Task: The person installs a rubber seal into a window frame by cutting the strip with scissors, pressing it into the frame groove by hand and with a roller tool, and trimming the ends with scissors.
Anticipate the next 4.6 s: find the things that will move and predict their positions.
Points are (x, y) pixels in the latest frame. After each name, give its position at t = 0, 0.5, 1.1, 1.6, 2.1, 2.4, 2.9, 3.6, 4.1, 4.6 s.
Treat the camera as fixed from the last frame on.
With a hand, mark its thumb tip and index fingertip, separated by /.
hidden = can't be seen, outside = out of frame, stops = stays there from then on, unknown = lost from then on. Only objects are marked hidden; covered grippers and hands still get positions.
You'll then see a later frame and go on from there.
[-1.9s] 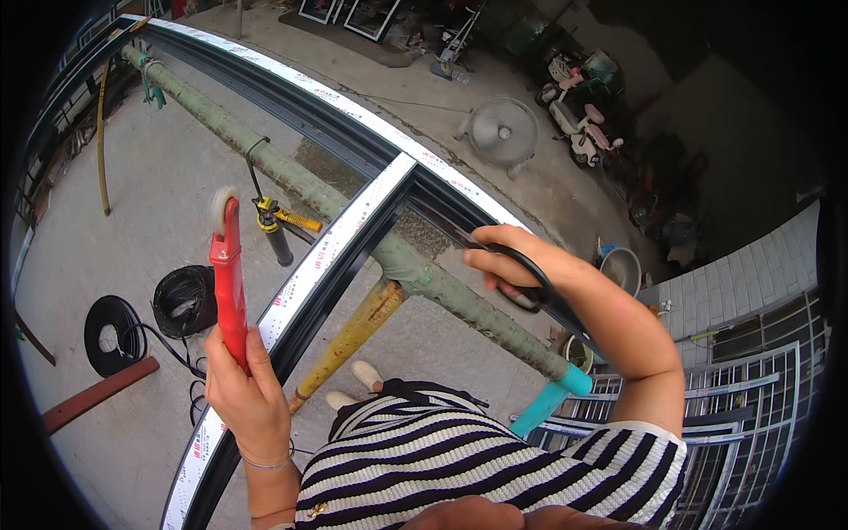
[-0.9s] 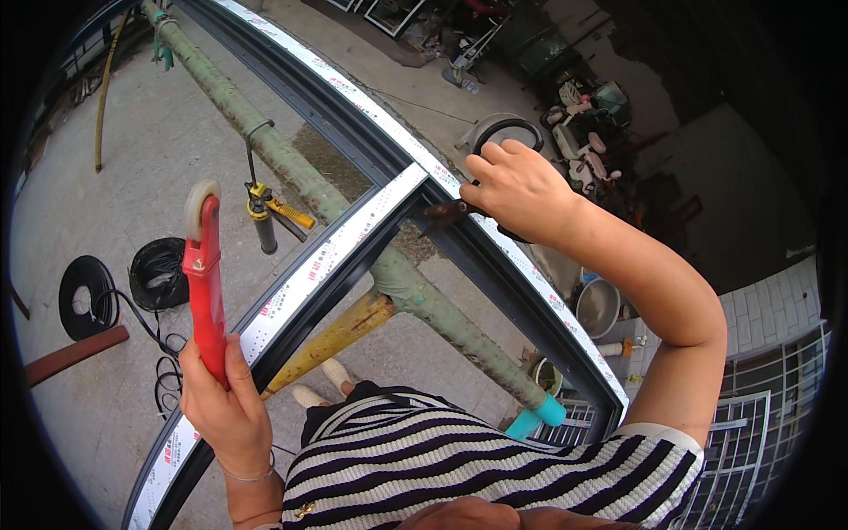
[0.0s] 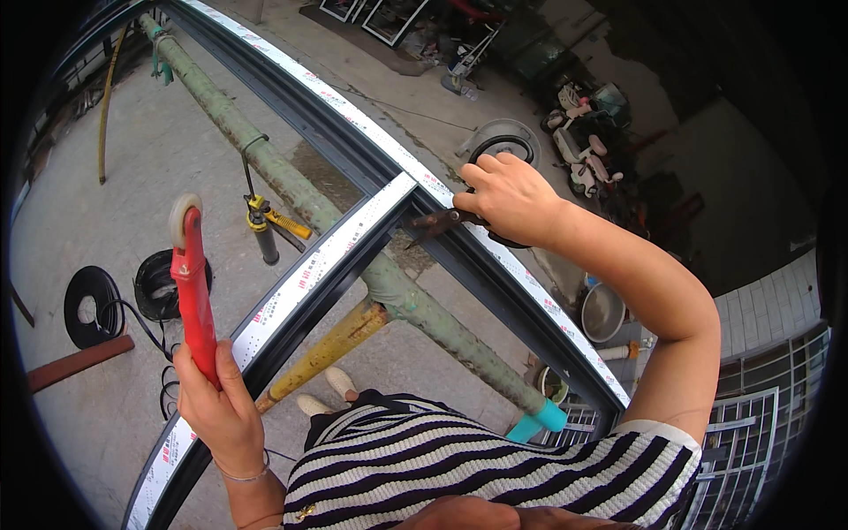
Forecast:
black-handled scissors: (466, 213) (463, 212) (465, 211) (464, 212) (462, 212) (441, 183) (449, 190) stops
right hand: (481, 207)/(470, 204) (478, 207)/(469, 203) (481, 208)/(476, 204) (481, 209)/(470, 203) (477, 211)/(468, 204) (456, 207)/(458, 200) (463, 179)/(447, 182) (460, 188)/(458, 188) stops

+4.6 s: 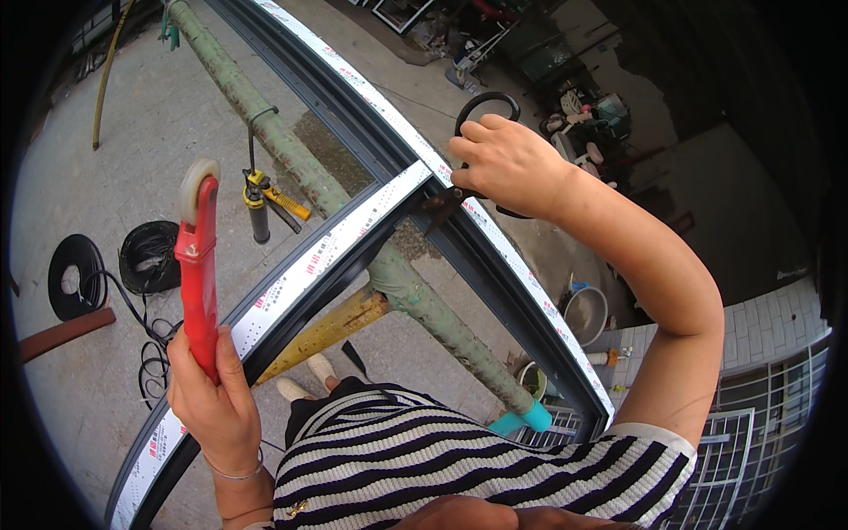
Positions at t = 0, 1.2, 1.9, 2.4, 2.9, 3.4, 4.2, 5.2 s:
red seal roller tool: (197, 268) (205, 268) (202, 270) (126, 358) (117, 345) (174, 282) stops
black-handled scissors: (465, 188) (464, 190) (480, 193) (557, 213) (514, 230) (468, 258) (471, 254) (465, 261)
left hand: (220, 339)/(199, 322) (223, 341)/(200, 323) (222, 342)/(201, 324) (206, 388)/(122, 372) (174, 374)/(143, 353) (204, 338)/(193, 329) stops
right hand: (479, 180)/(470, 178) (483, 182)/(468, 181) (501, 195)/(480, 188) (542, 240)/(559, 206) (516, 256)/(514, 220) (484, 289)/(479, 248) (489, 281)/(485, 248) (480, 272)/(479, 258)

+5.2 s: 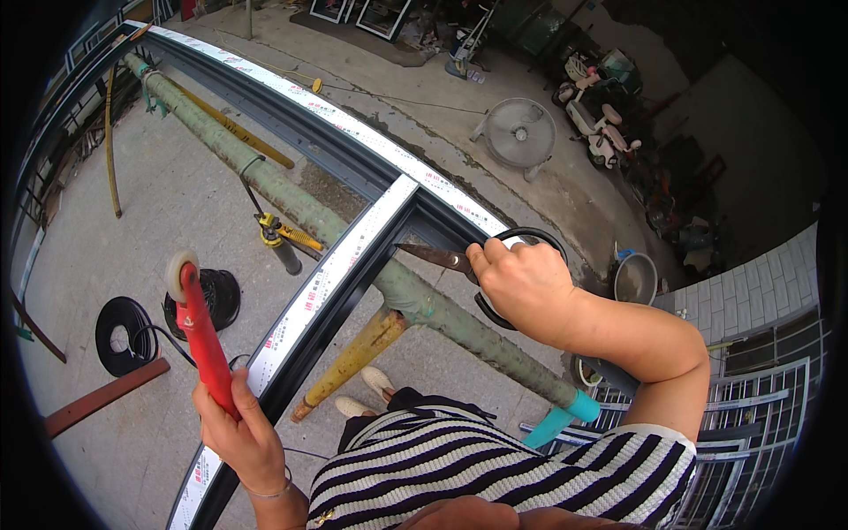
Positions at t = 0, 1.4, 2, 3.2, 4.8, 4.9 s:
red seal roller tool: (200, 331) (208, 310) (388, 324) (470, 332) stops
black-handled scissors: (473, 265) (362, 140) (377, 144) stops
left hand: (235, 378)/(221, 372) (234, 361)/(220, 354) (383, 380)/(367, 368) (378, 244)/(380, 231) (362, 282)/(378, 246) (362, 280)/(377, 245)
right hand: (490, 273)/(486, 259) (365, 163)/(367, 124) (400, 379)/(372, 337) (469, 338)/(454, 342) (460, 339)/(449, 344) (461, 339)/(450, 344)

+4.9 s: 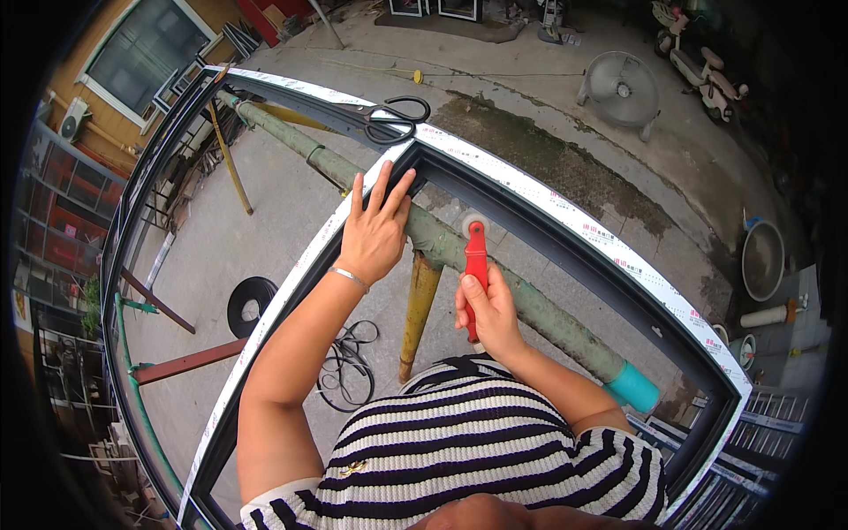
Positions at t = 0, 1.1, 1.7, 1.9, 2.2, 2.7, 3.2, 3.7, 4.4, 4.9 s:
left hand: (397, 227)/(408, 197) (382, 267)/(383, 233) (390, 259)/(386, 237) (392, 261)/(389, 241) (387, 258)/(387, 233) (392, 251)/(389, 224) (400, 243)/(394, 216) (412, 245)/(410, 212) (366, 279)/(362, 245) (374, 274)/(371, 249)
right hand: (467, 274)/(464, 282) (447, 285)/(454, 277) (443, 288)/(448, 282) (444, 289)/(449, 283) (446, 290)/(451, 285) (448, 290)/(453, 287) (453, 289)/(460, 286) (459, 289)/(466, 284) (441, 290)/(447, 285) (442, 287)/(447, 284)

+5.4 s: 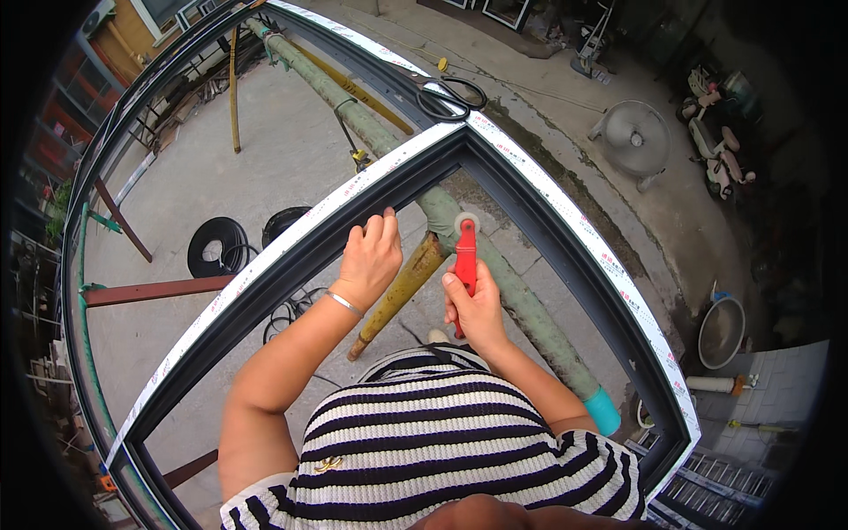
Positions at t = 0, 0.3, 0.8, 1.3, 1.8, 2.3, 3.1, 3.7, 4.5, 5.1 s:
red seal roller tool: (465, 269) (496, 216) (490, 132) (456, 154) (387, 203) (470, 138) (310, 252) (373, 262) (400, 257) (445, 215)
left hand: (387, 241)/(389, 210) (395, 236)/(393, 206) (380, 257)/(375, 224) (376, 264)/(371, 236) (332, 298)/(327, 278) (302, 318)/(296, 304) (288, 373)/(283, 362) (302, 279)/(319, 287) (161, 421)/(169, 418) (156, 435)/(164, 432)
right hand: (448, 274)/(450, 272) (504, 226)/(506, 215) (490, 139)/(487, 140) (461, 157)/(458, 158) (396, 205)/(391, 206) (466, 152)/(466, 151) (326, 252)/(318, 246) (390, 258)/(353, 242) (406, 256)/(381, 233) (454, 226)/(433, 189)

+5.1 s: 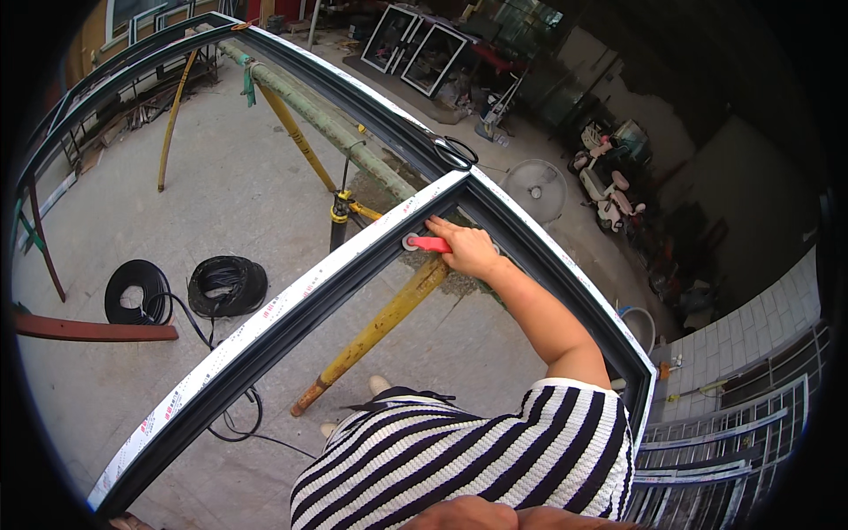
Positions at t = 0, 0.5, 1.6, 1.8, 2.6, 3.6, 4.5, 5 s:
red seal roller tool: (440, 245) (450, 221) (278, 480) (307, 516) outside (245, 503) outside outside
long black rubber seal strip: (240, 416) (240, 416) (388, 523) (360, 511) (258, 517) outside outside outside
right hand: (447, 253)/(430, 224) (467, 229)/(450, 206) (292, 489)/(287, 477) (324, 520)/(314, 511) outside (254, 519)/(252, 517) outside outside

